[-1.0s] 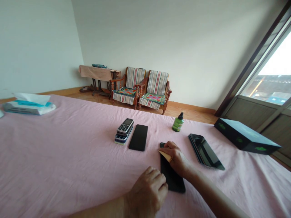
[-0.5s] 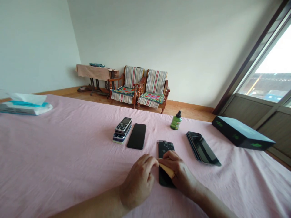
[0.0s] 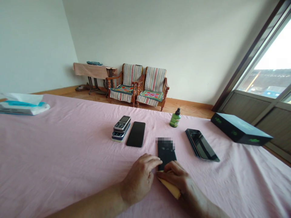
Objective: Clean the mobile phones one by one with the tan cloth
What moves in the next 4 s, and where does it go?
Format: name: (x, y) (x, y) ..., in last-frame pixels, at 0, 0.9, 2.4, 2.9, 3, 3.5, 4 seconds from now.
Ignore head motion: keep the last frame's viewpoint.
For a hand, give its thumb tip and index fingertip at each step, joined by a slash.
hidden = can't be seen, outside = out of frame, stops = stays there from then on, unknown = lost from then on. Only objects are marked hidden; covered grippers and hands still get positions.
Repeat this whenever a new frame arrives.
tan cleaning cloth: (171, 188) (179, 193) (179, 192) (177, 190) (173, 190) (169, 190) (186, 187)
right hand: (165, 182)/(154, 179) (170, 186)/(164, 191) (175, 181)/(168, 188) (173, 182)/(166, 186) (171, 183)/(164, 186) (170, 181)/(162, 185) (183, 183)/(177, 185)

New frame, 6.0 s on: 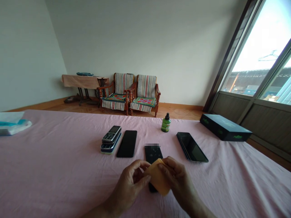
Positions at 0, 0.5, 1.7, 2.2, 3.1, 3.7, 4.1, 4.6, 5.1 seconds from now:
tan cleaning cloth: (159, 176) (154, 174) (154, 171) (151, 177) (154, 184) (161, 180) (157, 153) (165, 173) (162, 172)
dark smartphone with blue-gray back: (154, 156) (154, 156) (154, 156) (154, 156) (154, 156) (155, 163) (156, 168) (155, 166) (155, 163)
left hand: (154, 177)/(153, 169) (151, 171)/(149, 177) (154, 178)/(154, 169) (150, 176)/(149, 169) (154, 180)/(150, 178) (149, 193)/(160, 194) (148, 193)/(157, 195) stops
right hand: (158, 166)/(157, 174) (155, 174)/(151, 168) (162, 177)/(156, 174) (162, 179)/(161, 150) (150, 181)/(146, 178) (169, 182)/(161, 181) (160, 150)/(158, 158) (168, 171)/(162, 176) (160, 171)/(162, 177)

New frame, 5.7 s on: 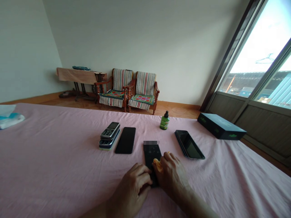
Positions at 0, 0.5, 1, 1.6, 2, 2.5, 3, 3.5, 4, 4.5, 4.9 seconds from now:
tan cleaning cloth: (157, 164) (165, 165) (158, 147) (159, 154) (157, 148) (157, 145) (164, 170) (158, 154) (154, 138) (149, 142) (151, 159)
dark smartphone with blue-gray back: (153, 160) (155, 163) (155, 163) (155, 163) (155, 164) (156, 164) (156, 164) (155, 164) (154, 165) (154, 168) (152, 158)
left hand: (146, 187)/(154, 191) (146, 186)/(155, 189) (146, 187)/(154, 189) (145, 187)/(155, 189) (145, 188)/(154, 188) (146, 187)/(154, 189) (146, 187)/(154, 188) (146, 187)/(153, 191) (145, 189)/(150, 193) (144, 189)/(151, 190) (139, 186)/(147, 172)
right hand: (157, 162)/(159, 168) (169, 173)/(161, 175) (160, 148)/(158, 154) (163, 156)/(160, 164) (160, 149)/(156, 155) (161, 145)/(157, 151) (172, 174)/(164, 181) (163, 158)/(156, 159) (152, 142)/(146, 147) (147, 151)/(139, 153) (150, 173)/(140, 176)

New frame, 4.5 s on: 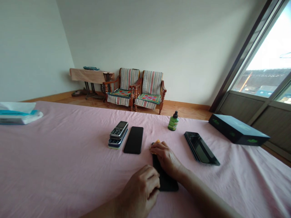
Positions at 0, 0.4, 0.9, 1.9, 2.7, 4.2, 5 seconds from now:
tan cleaning cloth: (158, 143) (160, 161) (172, 178) (181, 175) (183, 167) (178, 168) (167, 138)
dark smartphone with blue-gray back: (164, 171) (161, 160) (163, 166) (164, 166) (164, 165) (157, 161) (163, 156)
left hand: (153, 192)/(161, 194) (148, 188)/(157, 175) (153, 192)/(161, 172) (153, 190)/(162, 172) (157, 190)/(162, 170) (148, 172)/(154, 179) (159, 184)/(167, 185)
right hand: (156, 152)/(148, 154) (160, 176)/(149, 178) (184, 194)/(172, 201) (189, 182)/(182, 185) (180, 168)/(180, 167) (175, 169)/(174, 169) (166, 139)/(161, 137)

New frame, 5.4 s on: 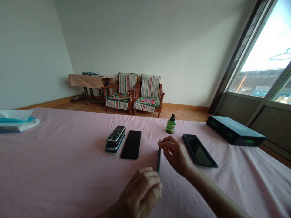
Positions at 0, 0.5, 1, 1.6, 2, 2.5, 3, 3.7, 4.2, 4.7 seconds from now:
tan cleaning cloth: (162, 145) (166, 156) (164, 143) (167, 156) (167, 155) (167, 156) (166, 163) (168, 178) (169, 178) (168, 171)
left hand: (158, 189)/(166, 190) (159, 191)/(167, 191) (159, 191)/(167, 193) (162, 193)/(170, 191) (162, 194)/(170, 193) (161, 191)/(168, 191) (158, 191)/(169, 189) (162, 193)/(160, 168) (162, 192)/(163, 171) (158, 190)/(162, 175)
right hand: (165, 149)/(156, 146) (166, 166)/(156, 164) (166, 147)/(158, 144) (167, 158)/(159, 154) (167, 158)/(161, 154) (166, 161)/(160, 158) (166, 166)/(158, 163) (168, 184)/(158, 183) (168, 193)/(160, 194) (167, 178)/(159, 179)

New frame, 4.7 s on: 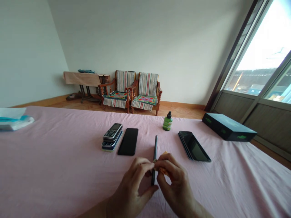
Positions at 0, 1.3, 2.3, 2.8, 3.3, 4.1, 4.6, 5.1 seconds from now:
tan cleaning cloth: (162, 166) (160, 159) (169, 143) (169, 146) (169, 150) (163, 142) (168, 145) (170, 155)
dark smartphone with blue-gray back: (155, 159) (154, 157) (150, 155) (150, 155) (151, 155) (149, 156) (149, 157) (149, 159)
left hand: (153, 184)/(156, 170) (147, 178)/(156, 173) (137, 157)/(142, 153) (137, 157)/(142, 153) (137, 156)/(142, 153) (137, 155)/(142, 152) (136, 155)/(139, 152) (137, 154)/(138, 152)
right hand: (161, 173)/(154, 173) (161, 163)/(152, 159) (169, 146)/(164, 140) (169, 148)/(162, 146) (169, 150)/(163, 148) (166, 145)/(160, 139) (167, 146)/(162, 145) (169, 156)/(167, 158)

